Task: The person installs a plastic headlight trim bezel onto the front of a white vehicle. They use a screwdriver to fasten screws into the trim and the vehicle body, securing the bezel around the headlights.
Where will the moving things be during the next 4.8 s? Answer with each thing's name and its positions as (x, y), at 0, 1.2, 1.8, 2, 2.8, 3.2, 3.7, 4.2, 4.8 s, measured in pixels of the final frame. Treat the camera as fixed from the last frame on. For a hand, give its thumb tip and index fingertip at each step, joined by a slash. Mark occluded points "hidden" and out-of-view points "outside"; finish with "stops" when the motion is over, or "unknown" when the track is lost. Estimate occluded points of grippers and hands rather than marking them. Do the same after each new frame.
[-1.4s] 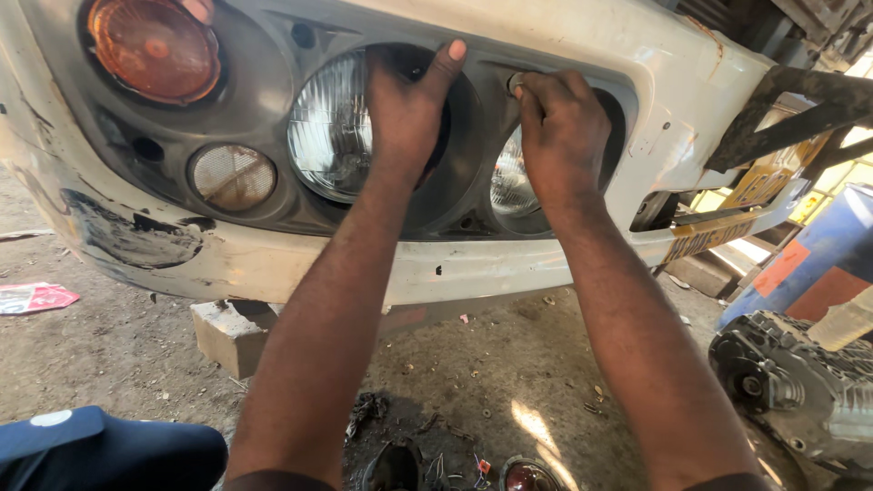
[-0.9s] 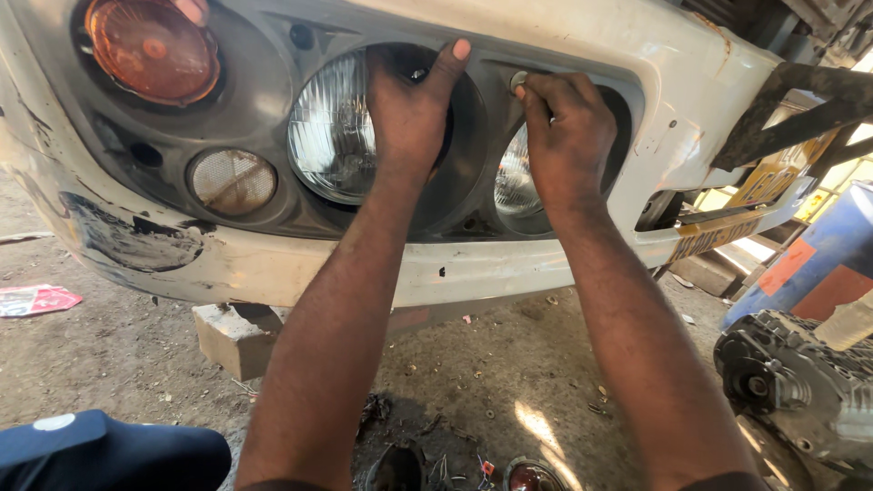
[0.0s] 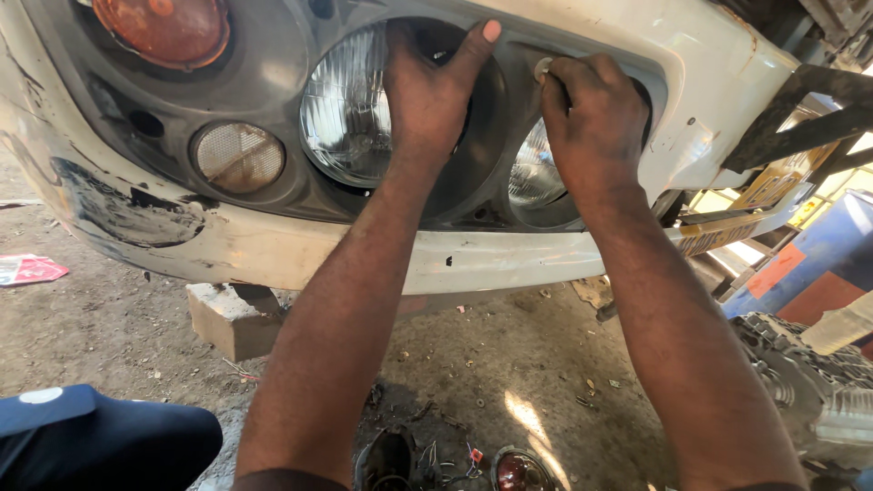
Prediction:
left hand: (493, 29)/(443, 20) (482, 40)/(458, 47) (492, 27)/(434, 5) (492, 27)/(440, 7) (500, 34)/(463, 15) (476, 29)/(440, 19) stops
right hand: (546, 80)/(549, 68) (550, 60)/(558, 68) (549, 77)/(552, 65) (550, 73)/(551, 66) (548, 69)/(551, 64) (533, 73)/(537, 67) (538, 70)/(546, 67) (537, 62)/(555, 77) (523, 56)/(553, 76)

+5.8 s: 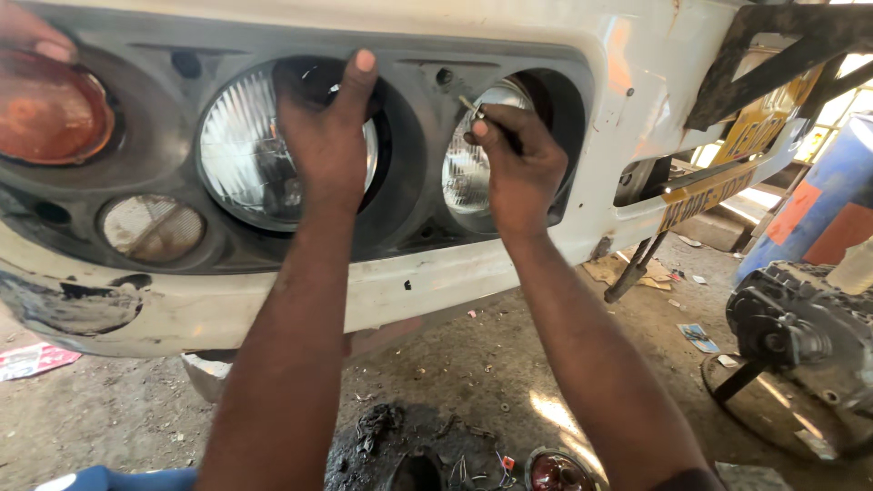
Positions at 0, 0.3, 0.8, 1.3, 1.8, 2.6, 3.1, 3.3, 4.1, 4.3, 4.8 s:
grey plastic headlight bezel: (297, 140) (296, 145) (299, 153) (294, 153) (376, 223) hidden hidden hidden hidden (358, 268) (308, 156)
metal screw with washer: (471, 108) (478, 122) (476, 140) (455, 112) hidden hidden hidden hidden hidden hidden (476, 100)
left hand: (366, 59)/(325, 45) (351, 75)/(308, 44) (326, 85)/(278, 39) (318, 119)/(281, 101) (134, 104)/(107, 37) (67, 219)/(25, 166) (49, 276)/(20, 238) (134, 212)/(115, 207) (366, 325)/(342, 318) (367, 268)/(345, 268) (371, 123)/(361, 135)
right hand: (476, 124)/(484, 111) (484, 138)/(492, 125) (482, 157)/(490, 143) (461, 131)/(475, 117) (474, 241)/(480, 220) (482, 255)/(490, 232) (477, 239)/(492, 206) (473, 230)/(487, 201) (465, 221)/(480, 195) (463, 211)/(478, 186) (482, 128)/(490, 108)

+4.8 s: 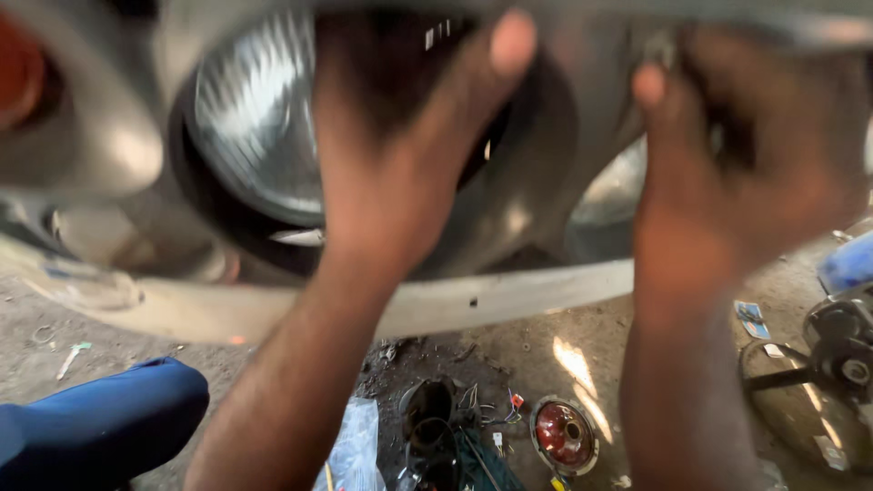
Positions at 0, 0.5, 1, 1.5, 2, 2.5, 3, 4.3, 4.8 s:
grey plastic headlight bezel: (368, 123) (352, 147) (373, 149) stops
metal screw with washer: (660, 52) (648, 60) (636, 69) (592, 400) (563, 474) (501, 437) (503, 423) hidden hidden
green-handled screwdriver with yellow shaft: hidden outside outside outside outside outside outside outside (569, 460)
left hand: (477, 81)/(454, 92) (391, 196)/(372, 174) (356, 352)/(361, 348) (342, 443)/(344, 450) outside (326, 468)/(310, 459) outside outside outside
right hand: (648, 103)/(682, 75) (613, 28)/(647, 21) (630, 87)/(659, 82) (589, 421)/(606, 413) (564, 473)/(553, 458) (511, 450)/(507, 437) (509, 432)/(508, 428) (546, 439)/(524, 398) (549, 437)/(530, 404)

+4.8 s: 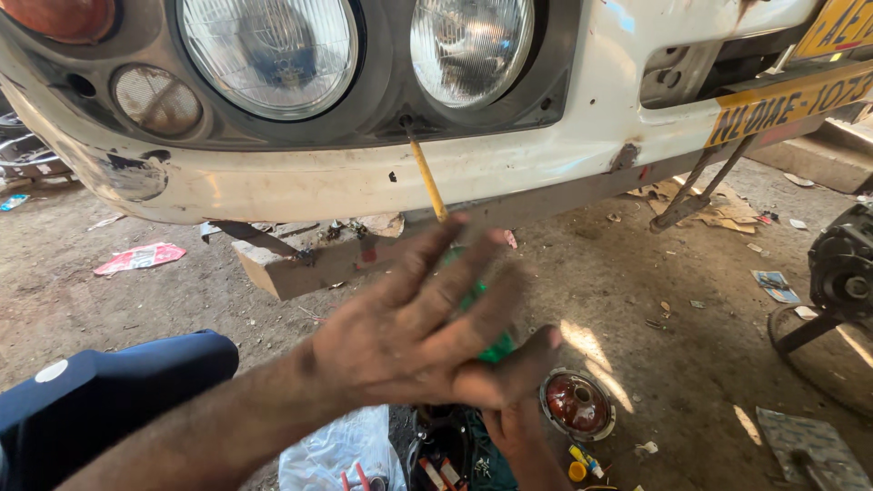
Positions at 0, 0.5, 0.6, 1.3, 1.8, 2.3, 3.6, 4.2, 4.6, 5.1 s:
metal screw with washer: hidden hidden hidden (496, 113) (488, 113) (488, 115) hidden hidden (498, 116) (476, 119)
green-handled screwdriver with yellow shaft: (453, 245) (445, 254) (420, 253) (384, 227) (418, 233) (404, 224) (291, 382) (314, 489) (317, 474) (322, 449)
left hand: (528, 351)/(547, 340) (527, 354)/(561, 343) (518, 345)/(542, 337) (502, 346)/(529, 335) (492, 384)/(523, 349) (500, 355)/(518, 340) (287, 417)/(269, 421) outside (344, 295)/(343, 286) (411, 144)/(370, 75)
right hand: (520, 349)/(506, 332) (511, 336)/(503, 328) (506, 330)/(498, 323) (506, 129)/(504, 123) (496, 127)/(497, 122) (494, 128)/(496, 122) unknown

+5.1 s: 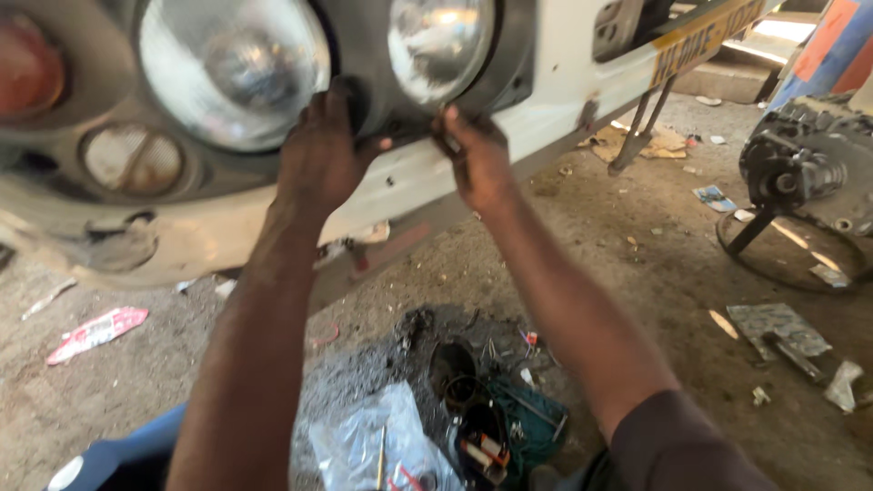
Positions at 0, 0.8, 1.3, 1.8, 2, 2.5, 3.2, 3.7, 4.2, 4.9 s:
grey plastic headlight bezel: (259, 75) (343, 70) (311, 128) (347, 58) (346, 58) (342, 55) (304, 63) (342, 42) (330, 59) (322, 54)
metal screw with washer: (443, 106) (446, 202) (456, 198) (490, 193) (493, 189) (490, 191) (471, 197) (488, 192) (471, 191) (465, 190)
left hand: (386, 144)/(328, 84) (310, 95)/(277, 70) (284, 133)/(230, 107) (363, 83)/(296, 45) (367, 80)/(303, 38) (365, 72)/(288, 24) (285, 63)/(255, 53) (326, 86)/(299, 40) (312, 84)/(291, 43) (312, 80)/(273, 50)
right hand: (452, 114)/(454, 108) (453, 214)/(457, 206) (463, 210)/(464, 203) (493, 200)/(495, 193) (497, 197)/(500, 190) (494, 198)/(497, 190) (478, 205)/(477, 198) (492, 200)/(495, 192) (476, 202)/(478, 195) (471, 200)/(473, 194)

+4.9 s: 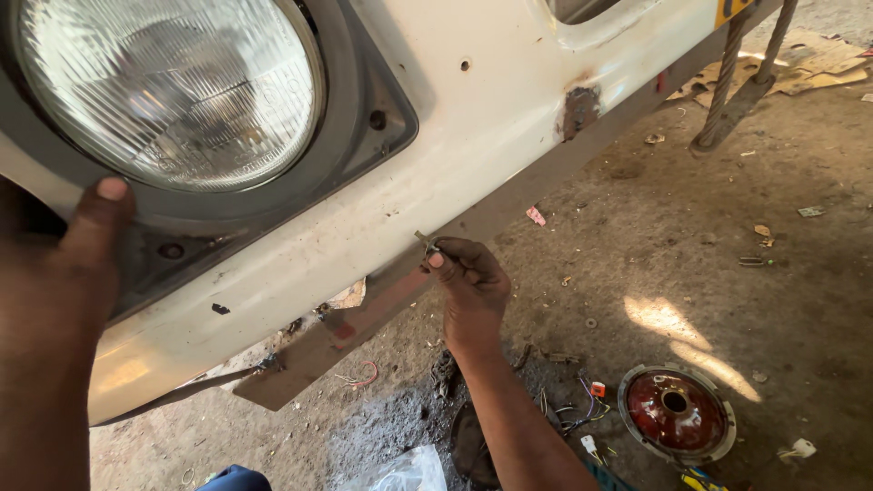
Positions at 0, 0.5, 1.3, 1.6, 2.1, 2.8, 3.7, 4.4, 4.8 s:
grey plastic headlight bezel: (61, 164) (62, 167) (41, 144) (24, 112) (29, 119) (43, 147) (53, 158) (37, 183) (39, 185)
metal screw with washer: (427, 244) (430, 242) (439, 220) (418, 142) (405, 128) (407, 124) (413, 123) (426, 119) (434, 117)
left hand: (120, 180)/(72, 153) (115, 197)/(77, 174) (138, 184)/(77, 142) (157, 183)/(91, 133) (170, 188)/(88, 143) (192, 182)/(96, 140) (202, 180)/(97, 138) (222, 170)/(115, 134) (228, 168)/(120, 132)
right hand: (435, 259)/(442, 246) (436, 257)/(442, 243) (444, 237)/(457, 219) (425, 158)/(434, 146) (413, 137)/(419, 122) (414, 136)/(418, 117) (424, 130)/(427, 112) (435, 127)/(436, 109) (442, 120)/(442, 107)

